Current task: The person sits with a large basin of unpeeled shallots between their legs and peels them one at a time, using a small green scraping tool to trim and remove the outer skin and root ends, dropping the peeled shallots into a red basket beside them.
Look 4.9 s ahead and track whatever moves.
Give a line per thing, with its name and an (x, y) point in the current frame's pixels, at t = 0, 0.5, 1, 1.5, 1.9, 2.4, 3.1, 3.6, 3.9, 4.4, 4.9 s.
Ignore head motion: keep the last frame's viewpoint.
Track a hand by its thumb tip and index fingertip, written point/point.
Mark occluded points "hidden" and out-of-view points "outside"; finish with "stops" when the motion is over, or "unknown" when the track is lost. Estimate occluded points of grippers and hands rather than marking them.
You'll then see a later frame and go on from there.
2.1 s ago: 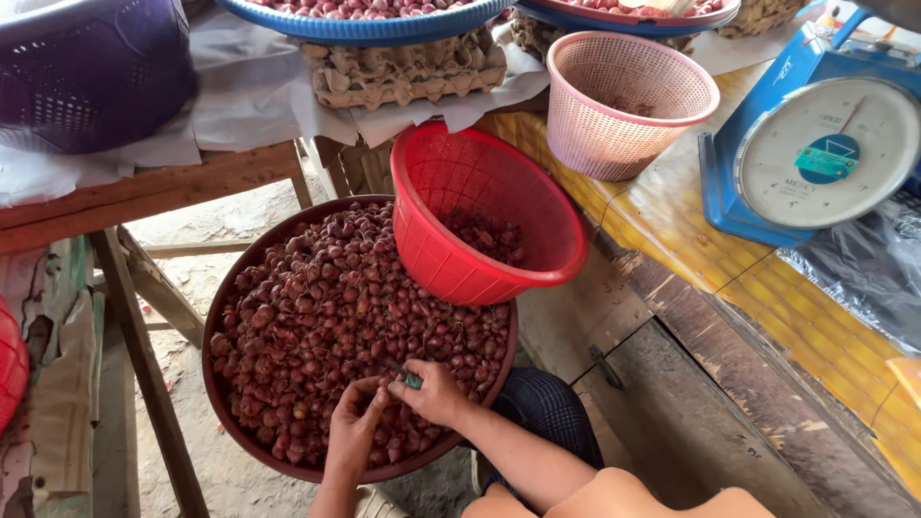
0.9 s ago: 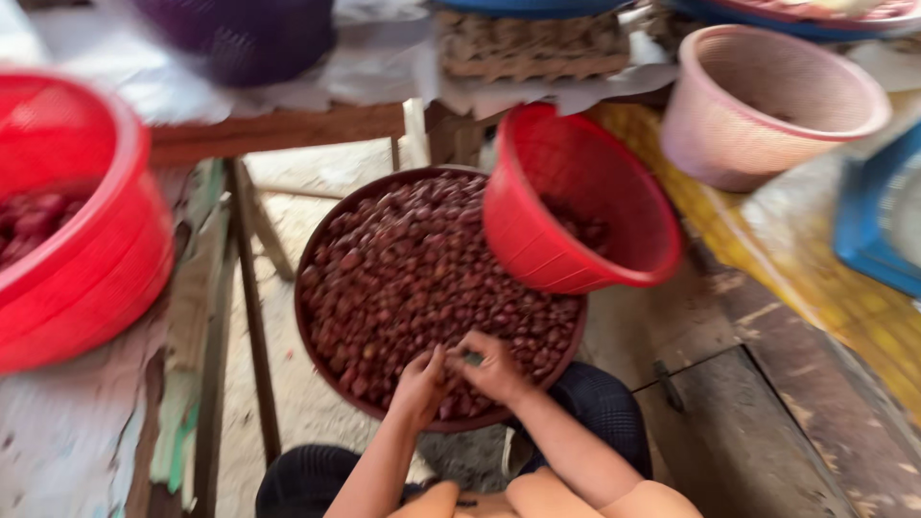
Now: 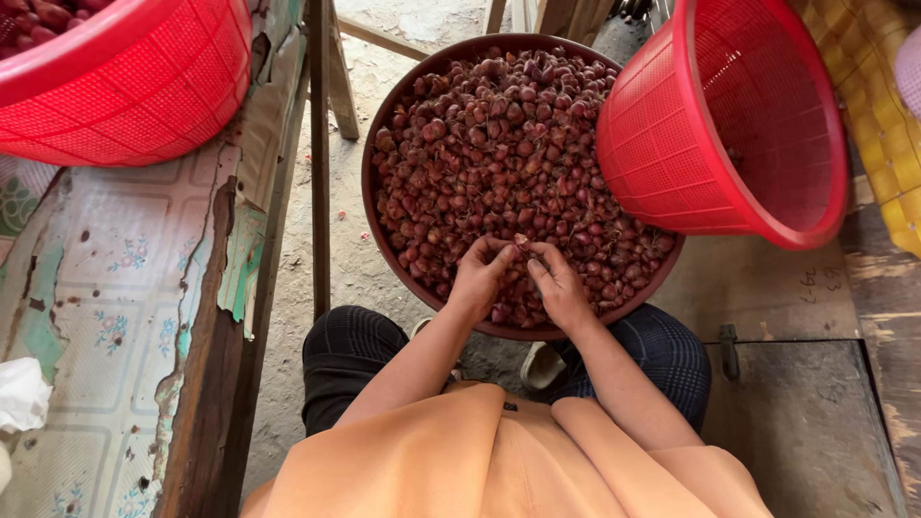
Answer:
small green peeling knife: (538, 260) (543, 264) (545, 266) (588, 242) (563, 260) (557, 261) (529, 254) (535, 258) (552, 258) (571, 255) (549, 257)
small pink shallot: hidden hidden hidden hidden (543, 250) (532, 250) (516, 245) (520, 252) (526, 260) stops
left hand: (509, 247)/(508, 248) (521, 259)/(516, 256) (524, 266)/(508, 239) (504, 249)/(499, 259) (535, 254)/(536, 252) (524, 251)/(527, 247) (509, 244)/(508, 247) (519, 255)/(516, 259) (531, 268)/(526, 254) (533, 268)/(533, 259) (529, 259)/(524, 253)
right hand: (533, 261)/(528, 247) (534, 257)/(533, 260) (536, 260)/(526, 247) (583, 247)/(591, 230) (542, 255)/(546, 252) (532, 254)/(533, 254) (528, 255)/(528, 239) (531, 255)/(529, 252) (535, 251)/(536, 242) (549, 246)/(551, 249) (540, 249)/(536, 247)

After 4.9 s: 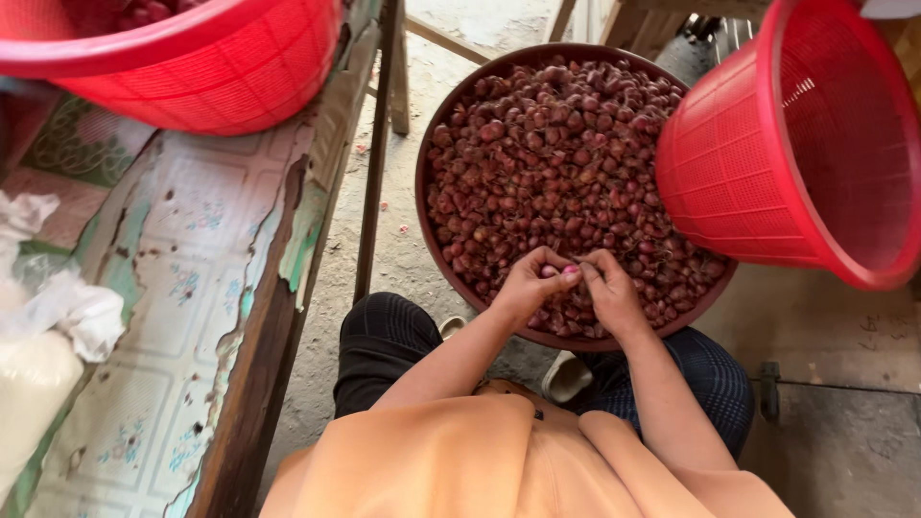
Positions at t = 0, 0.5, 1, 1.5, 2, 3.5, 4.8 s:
small green peeling knife: (590, 269) (582, 275) (595, 258) (599, 170) (599, 270) (562, 275) (608, 251)
small pink shallot: (570, 272) (557, 245) hidden hidden hidden hidden hidden
handful of peeled shallots: (550, 272) (551, 255) (504, 133) hidden hidden hidden hidden
left hand: (570, 269)/(566, 262) (519, 225)/(554, 226) (511, 154)/(511, 125) (454, 69)/(437, 67) (496, 232)/(504, 227) (535, 261)/(536, 255) (556, 256)/(557, 247)
right hand: (583, 260)/(578, 257) (555, 275)/(563, 257) (576, 235)/(574, 208) (574, 169)/(577, 145) (583, 265)/(580, 251) (553, 278)/(548, 258) (586, 249)/(601, 235)

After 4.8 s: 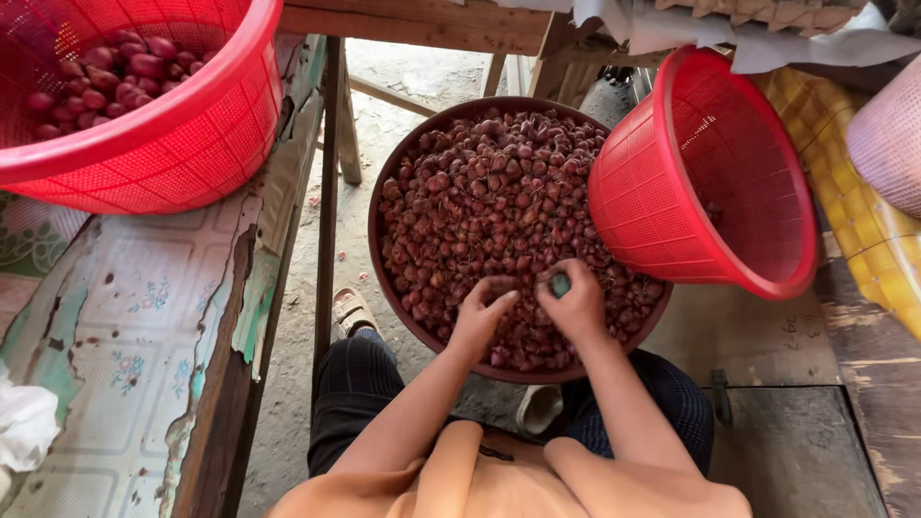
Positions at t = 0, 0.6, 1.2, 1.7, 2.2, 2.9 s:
small green peeling knife: (558, 283) (559, 285) (542, 311) (538, 311) (539, 275) (624, 269)
left hand: (511, 292)/(512, 284) (517, 301)/(511, 285) (514, 300)/(512, 290) (519, 308)/(514, 304) (499, 300)/(499, 309) (499, 272)/(508, 261)
right hand: (538, 284)/(550, 269) (547, 288)/(547, 271) (530, 312)/(525, 291) (530, 310)/(526, 299) (532, 283)/(531, 259) (598, 263)/(603, 260)

